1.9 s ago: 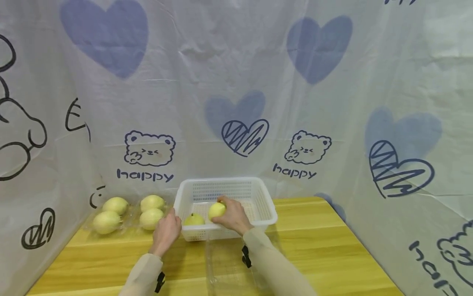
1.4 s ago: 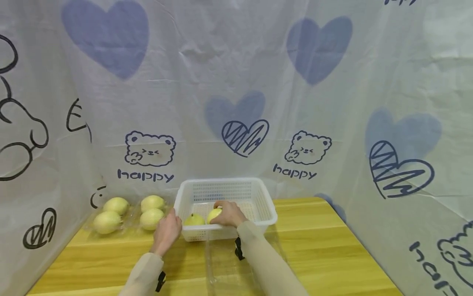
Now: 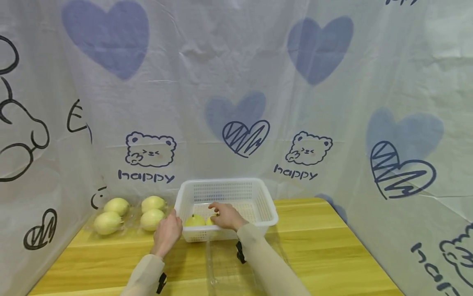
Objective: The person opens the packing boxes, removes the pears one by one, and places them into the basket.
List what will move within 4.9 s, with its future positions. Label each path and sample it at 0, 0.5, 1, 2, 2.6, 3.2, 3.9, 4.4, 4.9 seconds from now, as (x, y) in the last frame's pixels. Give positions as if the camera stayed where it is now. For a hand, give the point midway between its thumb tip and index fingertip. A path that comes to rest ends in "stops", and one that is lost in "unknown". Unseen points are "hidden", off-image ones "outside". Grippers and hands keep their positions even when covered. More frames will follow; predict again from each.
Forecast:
clear plastic clamshell box: (236, 268) (236, 268) (236, 268) (236, 268) (236, 268) (236, 268) (255, 268) (272, 265) (290, 259)
right hand: (209, 211) (214, 210) (222, 216) (227, 218) (231, 224) (237, 254) (246, 265) (266, 262) (287, 256)

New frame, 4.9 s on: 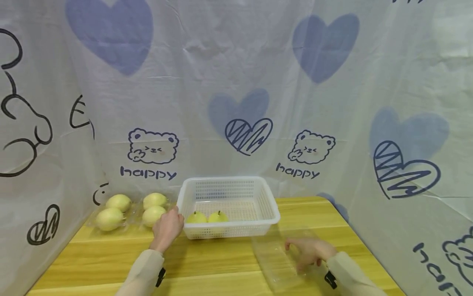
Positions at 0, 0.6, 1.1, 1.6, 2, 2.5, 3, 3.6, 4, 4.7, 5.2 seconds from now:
clear plastic clamshell box: (293, 258) (308, 244) (308, 230) (303, 219) (304, 214) (305, 211) (306, 209) (310, 211) stops
left hand: (180, 210) (180, 211) (180, 211) (180, 211) (180, 211) (180, 211) (180, 211) (180, 204) (175, 209) (147, 214) (146, 216)
right hand: (289, 255) (311, 240) (304, 218) (305, 210) (306, 208) (306, 208) (303, 204) (278, 205) (265, 216) stops

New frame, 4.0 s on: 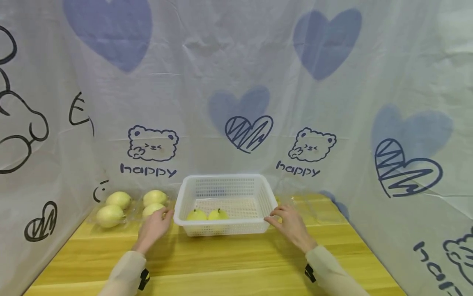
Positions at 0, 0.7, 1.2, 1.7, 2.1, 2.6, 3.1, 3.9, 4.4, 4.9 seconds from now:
clear plastic clamshell box: (154, 209) (154, 209) (154, 210) (157, 210) (157, 216) (155, 220) (152, 233) (158, 254) (157, 260) (172, 263)
yellow pear: (153, 213) (153, 213) (154, 214) (159, 215) (159, 222) (157, 227) (156, 242) (158, 265) (154, 273) (169, 276)
yellow pear: (154, 198) (154, 198) (155, 197) (154, 200) (153, 207) (151, 212) (148, 225) (156, 241) (157, 247) (172, 249)
left hand: (174, 207) (147, 212) (146, 214) (151, 209) (150, 216) (148, 213) (142, 224) (145, 242) (145, 244) (160, 246)

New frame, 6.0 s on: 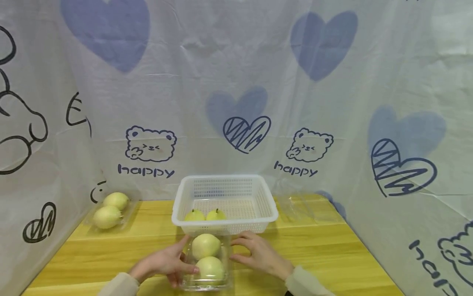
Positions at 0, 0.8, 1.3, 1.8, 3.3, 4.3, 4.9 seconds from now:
clear plastic clamshell box: (207, 261) (222, 261) stops
yellow pear: (209, 271) (220, 271) stops
yellow pear: (205, 247) (217, 244) stops
left hand: (195, 244) (203, 257) (202, 269) (203, 275) (200, 274) (200, 255) (203, 235)
right hand: (229, 246) (211, 263) (204, 268) (204, 267) stops

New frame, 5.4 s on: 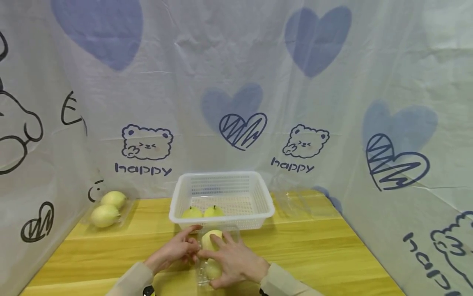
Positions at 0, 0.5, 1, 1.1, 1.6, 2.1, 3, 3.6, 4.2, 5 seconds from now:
clear plastic clamshell box: (220, 257) (220, 257) (220, 258) (219, 258) (220, 258) (219, 258) (220, 259) (220, 260) (224, 260) (243, 259)
right hand: (203, 263) (204, 262) (205, 262) (204, 263) (204, 263) (206, 266) (204, 261) (219, 243) (232, 227) (266, 229)

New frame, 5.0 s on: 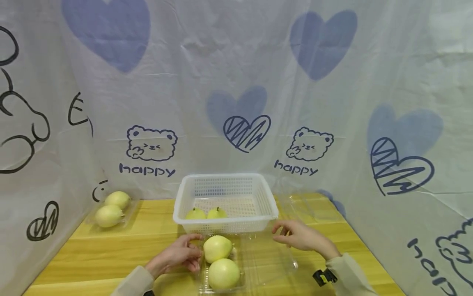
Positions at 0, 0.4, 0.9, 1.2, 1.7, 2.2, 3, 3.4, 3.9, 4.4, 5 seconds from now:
yellow pear: (224, 275) (224, 275) (224, 275) (224, 275) (224, 275) (224, 275) (228, 266) (228, 265) (227, 262) (228, 253) (215, 230)
left hand: (205, 242) (205, 241) (206, 238) (206, 236) (205, 231) (224, 244) (233, 257) (235, 258) (233, 258) (232, 249) (219, 226)
right hand: (269, 232) (272, 239) (270, 239) (269, 234) (260, 220) (251, 216) stops

